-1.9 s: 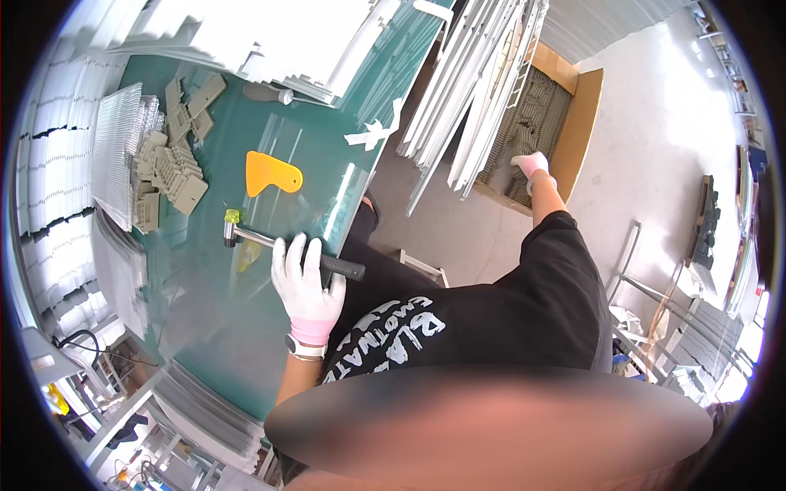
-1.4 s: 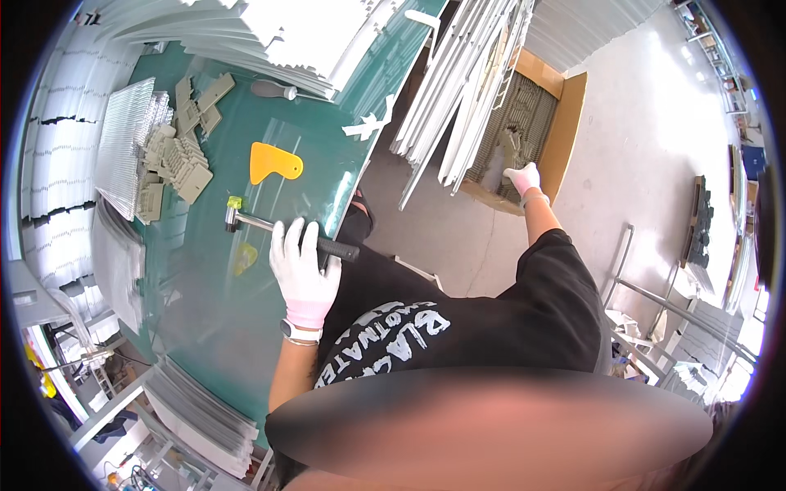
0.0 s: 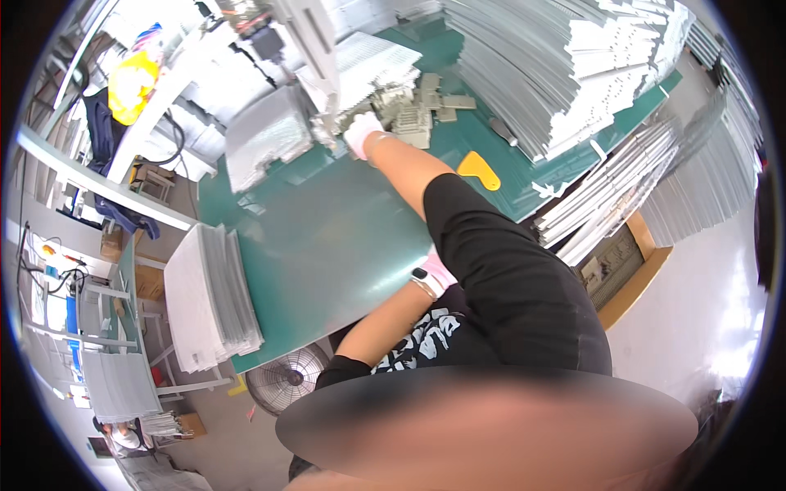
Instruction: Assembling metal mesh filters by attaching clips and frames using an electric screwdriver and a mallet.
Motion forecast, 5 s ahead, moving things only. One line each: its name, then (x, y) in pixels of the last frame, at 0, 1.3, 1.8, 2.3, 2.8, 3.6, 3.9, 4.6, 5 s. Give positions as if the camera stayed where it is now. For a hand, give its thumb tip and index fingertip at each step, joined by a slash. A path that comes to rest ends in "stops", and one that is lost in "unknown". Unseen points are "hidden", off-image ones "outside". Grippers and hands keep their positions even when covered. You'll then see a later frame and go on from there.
cardboard box of clips: (620, 268) (613, 266) (602, 268) (610, 263) (601, 270) stops
bunch of beige clips: (334, 128) (360, 135) stops
notched metal mesh sheet: (196, 297) (196, 297) (196, 297) (196, 297) (196, 297) (196, 297) (196, 306) (335, 248) (319, 242)
left hand: (462, 231)/(475, 222) (417, 248)/(420, 227) (425, 240)/(426, 222) (435, 236)/(438, 225) (360, 448)/(197, 318) (222, 342)/(185, 338) (229, 365)/(200, 352) (383, 309)/(371, 294) (248, 176)/(230, 170)
right hand: (358, 154)/(357, 143) (592, 317)/(599, 308) (551, 315)/(570, 298) (572, 322)/(580, 320) (583, 287)/(593, 278) (428, 217)/(428, 193) (435, 214)/(437, 195) (363, 239)/(349, 221) (300, 154)/(298, 140)

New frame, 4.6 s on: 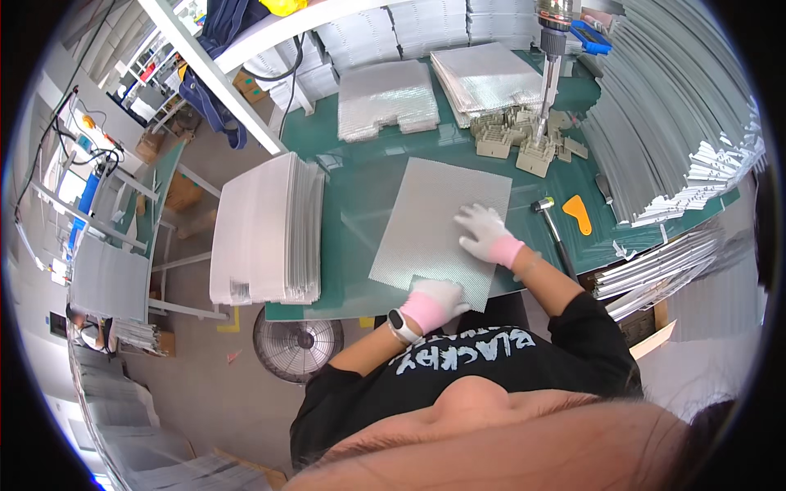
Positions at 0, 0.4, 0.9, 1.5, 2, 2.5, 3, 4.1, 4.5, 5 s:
notched metal mesh sheet: (442, 231) (428, 219) (428, 219) (428, 219) (428, 219) hidden hidden hidden hidden hidden
notched metal mesh sheet: (387, 97) (387, 97) (382, 90) (390, 96) (417, 201) (423, 220) (427, 218) (435, 215) (435, 215) hidden
notched metal mesh sheet: (488, 77) (488, 77) (488, 77) (488, 77) (488, 77) (488, 77) (488, 77) (496, 78) (423, 196) (424, 210)
left hand: (463, 304)/(455, 287) (364, 127)/(348, 113) (346, 108)/(325, 108) (320, 120)/(320, 122) (389, 254)/(361, 236) (400, 269)/(373, 254) (395, 269)/(362, 245) (414, 274)/(400, 243) (397, 241)/(381, 222) (407, 262)/(379, 236)
right hand: (466, 233)/(458, 211) (430, 130)/(430, 116) (407, 64)/(415, 38) (416, 82)/(404, 58) (484, 233)/(483, 206) (481, 248)/(481, 223) (484, 245)/(484, 225) (536, 54)/(546, 47) (473, 252)/(493, 209) (484, 246)/(498, 203)

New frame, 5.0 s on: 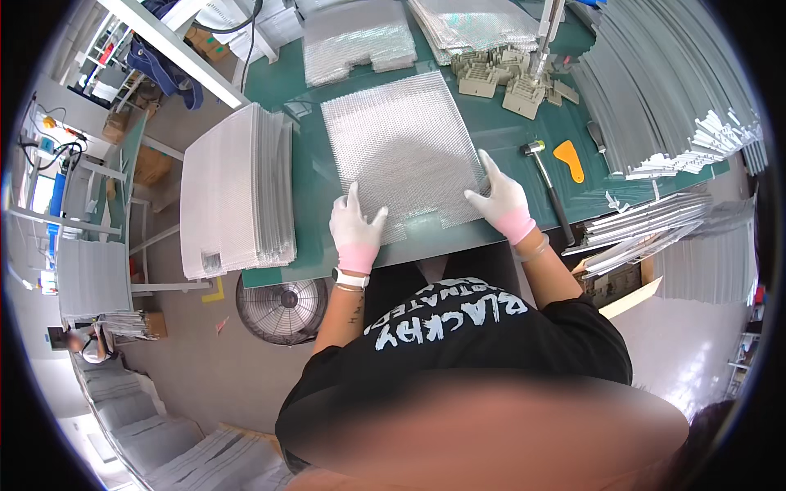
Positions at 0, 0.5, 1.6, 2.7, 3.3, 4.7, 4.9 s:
notched metal mesh sheet: (402, 153) (407, 163) (414, 174) (418, 192) (416, 189) (424, 185) (441, 206)
beige plastic clip: hidden (522, 97) (525, 100) (440, 278) (443, 270) (440, 259) (485, 272)
left hand: (385, 211)/(354, 185) (384, 216)/(357, 189) (385, 228)/(373, 187) (417, 270)/(422, 265) (410, 264)/(423, 259) (439, 233)/(441, 203) (471, 248)/(478, 215)
right hand: (469, 191)/(484, 145) (469, 199)/(473, 173) (524, 112)/(529, 94) (443, 272)/(433, 262) (446, 265)/(439, 258) (442, 252)/(429, 261) (497, 257)/(482, 254)

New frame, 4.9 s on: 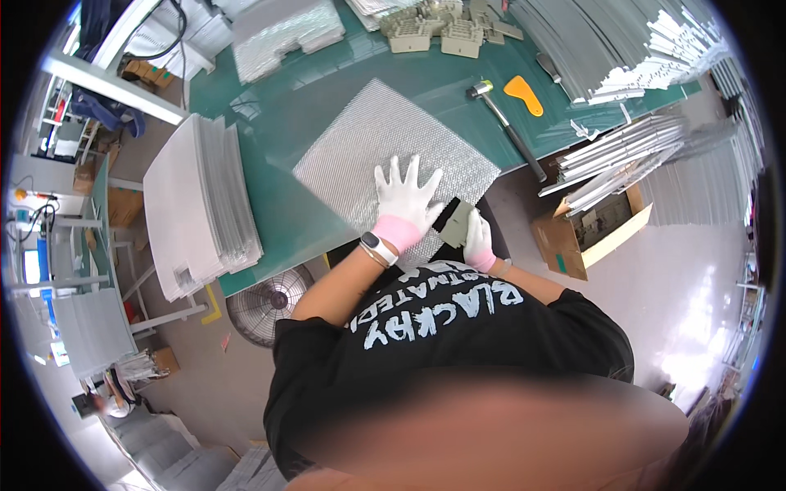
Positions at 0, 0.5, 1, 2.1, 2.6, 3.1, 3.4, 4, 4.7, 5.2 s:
notched metal mesh sheet: (393, 166) (392, 151) (400, 170) (398, 176) (386, 134) (374, 121) (374, 121) (374, 121) (367, 148) (329, 111)
beige plastic clip: (457, 226) (447, 205) (457, 221) (452, 226) (415, 187) (398, 168) (398, 168) (398, 168) (370, 215) (345, 161)
aluminium frame strip: hidden hidden hidden hidden hidden (570, 215) (510, 191) (508, 259) (470, 229) (462, 230)
left hand: (438, 204)/(438, 169) (438, 183)/(428, 151) (449, 201)/(438, 165) (438, 210)/(436, 178) (412, 176)/(413, 143) (437, 193)/(447, 175) (493, 203)/(500, 178) (322, 241)/(351, 239) (415, 210)/(432, 205) (396, 130)/(405, 122)
right hand: (470, 209)/(453, 209) (457, 192)/(441, 193) (468, 206)/(453, 207) (452, 202)/(446, 204) (443, 228)/(437, 211) (515, 225)/(509, 222) (439, 268)/(425, 261) (647, 128)/(621, 123) (434, 166)/(425, 161) (433, 165)/(424, 139)

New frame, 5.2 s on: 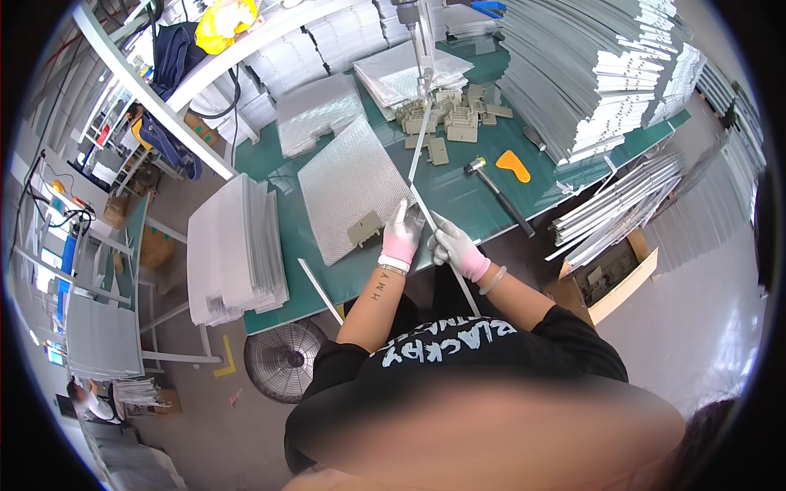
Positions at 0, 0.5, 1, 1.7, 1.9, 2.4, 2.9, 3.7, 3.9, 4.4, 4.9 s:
notched metal mesh sheet: (354, 188) (354, 184) (358, 179) (350, 194) (346, 203) (347, 168) (307, 124) (318, 63) (316, 70) (326, 101) (328, 125)
beige plastic clip: (365, 228) (359, 224) (362, 219) (369, 228) (362, 232) (377, 232) (346, 201) (348, 152) (350, 157) (361, 187) (361, 198)
aluminium frame strip: (464, 288) (463, 288) (463, 291) (472, 268) (461, 267) (468, 265) (448, 225) (442, 209) (443, 209) (439, 209) (435, 207)
left hand: (408, 205)/(415, 199) (398, 201)/(405, 197) (403, 195)/(409, 193) (394, 241)/(405, 232) (316, 263)/(304, 252) (320, 265)/(283, 243) (272, 260)/(256, 236) (287, 187)/(281, 201) (292, 193)/(283, 207) (294, 209)/(283, 186) (276, 207)/(265, 189)
right hand: (438, 232)/(431, 212) (436, 236)/(428, 218) (438, 246)/(435, 222) (405, 199)/(409, 203) (404, 199)/(403, 198) (438, 204)/(428, 193) (426, 156)/(412, 125) (424, 127)/(431, 128) (422, 128)/(423, 120) (430, 135)/(416, 119) (430, 128)/(428, 119)

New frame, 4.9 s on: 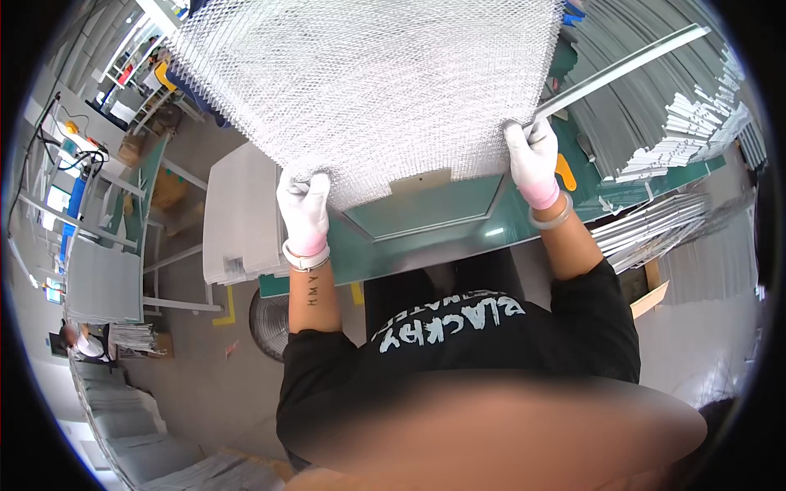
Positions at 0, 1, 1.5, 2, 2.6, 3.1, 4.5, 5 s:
notched metal mesh sheet: (387, 92) (411, 176) (457, 276) (457, 252) (464, 256) (483, 305) (438, 174) (459, 282)
beige plastic clip: (420, 182) (426, 219) (426, 218) (443, 219) (443, 220) (449, 242) (442, 223) (444, 230)
aluminium frame strip: (495, 206) (487, 201) (477, 192) (494, 196) (493, 199) (505, 217) (499, 208) (499, 212)
left hand: (318, 173)/(308, 151) (311, 183)/(316, 164) (407, 281)/(433, 252) (323, 287)/(411, 247) (387, 305)/(399, 291) (404, 285)/(420, 263) (340, 167)/(334, 159) (400, 285)/(407, 274)
right hand: (503, 122)/(503, 111) (500, 107)/(488, 103) (559, 254)/(541, 242) (583, 208)/(559, 199) (575, 222)/(560, 213) (570, 272)/(569, 264) (512, 172)/(530, 137) (577, 259)/(564, 253)

